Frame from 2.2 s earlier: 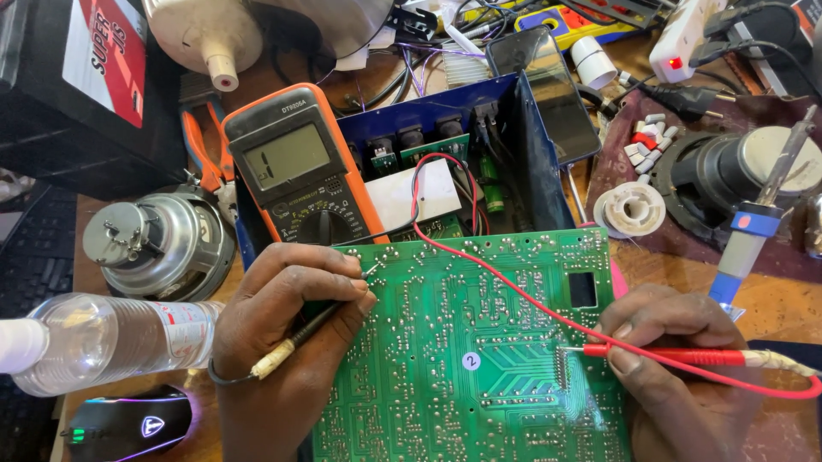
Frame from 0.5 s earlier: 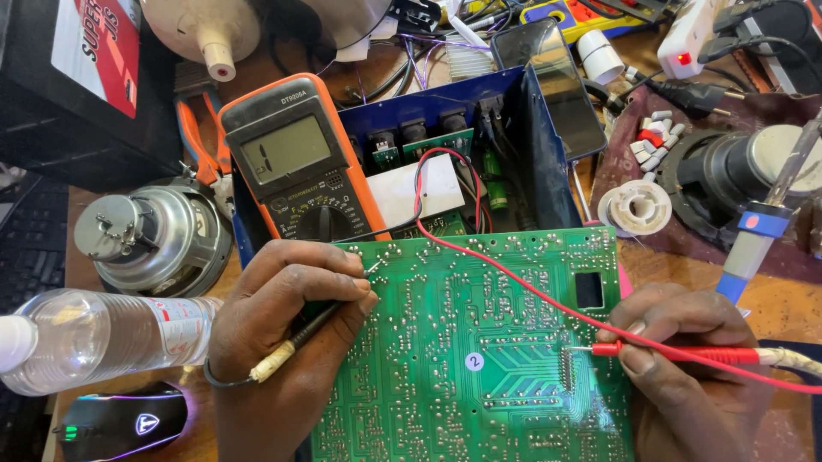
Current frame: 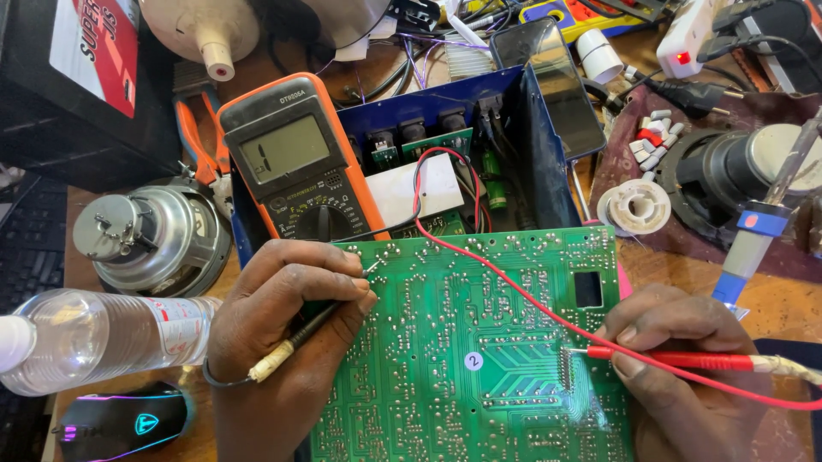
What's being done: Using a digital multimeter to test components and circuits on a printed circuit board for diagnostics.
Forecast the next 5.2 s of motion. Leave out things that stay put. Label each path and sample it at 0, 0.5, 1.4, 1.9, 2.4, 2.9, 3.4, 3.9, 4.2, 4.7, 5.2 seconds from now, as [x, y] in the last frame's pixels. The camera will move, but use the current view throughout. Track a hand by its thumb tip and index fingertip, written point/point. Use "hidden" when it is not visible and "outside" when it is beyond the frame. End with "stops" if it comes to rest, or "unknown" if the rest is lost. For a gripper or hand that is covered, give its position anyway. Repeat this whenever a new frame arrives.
left hand: [374, 291]/[362, 300] [373, 291]/[364, 299] [375, 291]/[363, 300] [372, 292]/[363, 301] [375, 292]/[362, 301] [374, 294]/[364, 299] [374, 294]/[363, 299] [375, 291]/[362, 300] [373, 291]/[363, 299] [369, 294]/[356, 307] [367, 300]/[354, 316]

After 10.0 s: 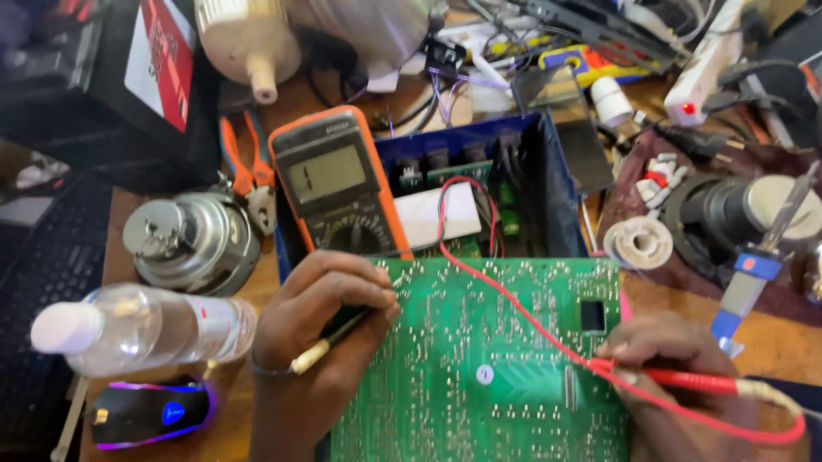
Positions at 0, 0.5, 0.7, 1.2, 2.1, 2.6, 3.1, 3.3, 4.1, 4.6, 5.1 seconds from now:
red multimeter probe: [669, 377] [660, 318] [656, 318] [653, 305] [623, 307] [611, 311] [613, 311] [621, 314] [628, 308] [606, 318] [587, 318]
right hand: [615, 372]/[632, 354] [614, 297]/[622, 298] [607, 299]/[624, 296] [600, 285]/[626, 278] [596, 293]/[587, 284] [582, 299]/[576, 284] [587, 294]/[577, 288] [591, 301]/[579, 291] [597, 295]/[589, 287] [578, 309]/[571, 289] [562, 316]/[551, 292]

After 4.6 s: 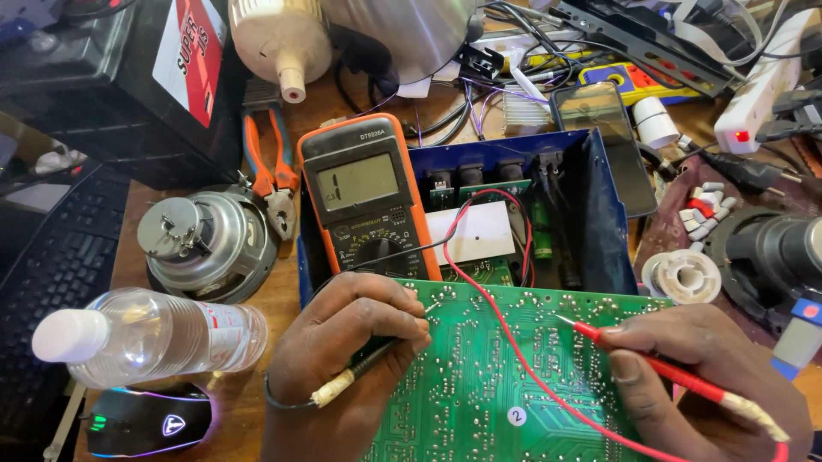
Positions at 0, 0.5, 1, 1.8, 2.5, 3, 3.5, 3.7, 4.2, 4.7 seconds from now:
green printed circuit board: [516, 394] [516, 394] [516, 394] [516, 394] [505, 389] [503, 390] [498, 392] stops
red multimeter probe: [655, 366] [633, 364] [617, 368] [615, 365] [661, 340] [641, 357] [616, 375] [617, 384] [626, 380] [689, 370]
black multimeter probe: [366, 363] [365, 359] [371, 356] [383, 358] [330, 355] [345, 360] [353, 368] [354, 367] [354, 364] [355, 356]
left hand: [432, 331]/[424, 343] [431, 329]/[423, 338] [435, 330]/[427, 338] [445, 338]/[441, 335] [393, 319]/[400, 319] [402, 322]/[417, 326] [408, 330]/[423, 337] [410, 330]/[421, 334] [411, 327]/[423, 335] [384, 321]/[390, 267]
right hand: [622, 352]/[614, 328] [603, 359]/[592, 330] [580, 366]/[581, 334] [583, 364]/[579, 334] [623, 328]/[631, 307] [636, 377]/[610, 358] [594, 367]/[584, 352] [571, 368]/[563, 349] [587, 355]/[566, 343] [642, 332]/[638, 279]

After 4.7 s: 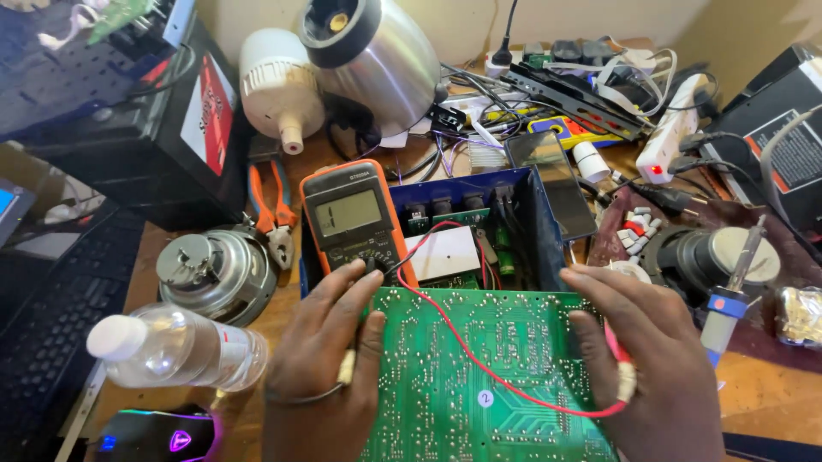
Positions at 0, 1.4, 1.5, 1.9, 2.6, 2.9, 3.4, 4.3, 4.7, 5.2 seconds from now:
green printed circuit board: [477, 391] [490, 372] [489, 365] [482, 360] stops
red multimeter probe: [613, 341] [598, 290] [615, 326] [528, 316] [492, 322] [540, 328] [508, 313] [484, 307] stops
black multimeter probe: [352, 345] [323, 317] [336, 344] [407, 361] [365, 344] [378, 333] [379, 339] [386, 321] stops
left hand: [375, 316]/[379, 274] [366, 309]/[374, 323] [367, 327]/[376, 338] [447, 314]/[451, 283] [419, 324]/[427, 308] [423, 317]/[417, 315] [416, 311]/[432, 300] [418, 308]/[420, 288] stops
right hand: [577, 316]/[570, 275] [569, 269]/[535, 247] [583, 304]/[538, 284] [502, 329]/[481, 329] [474, 331]/[471, 315] [522, 321]/[520, 312] [501, 322]/[486, 299] [492, 323]/[478, 301] stops

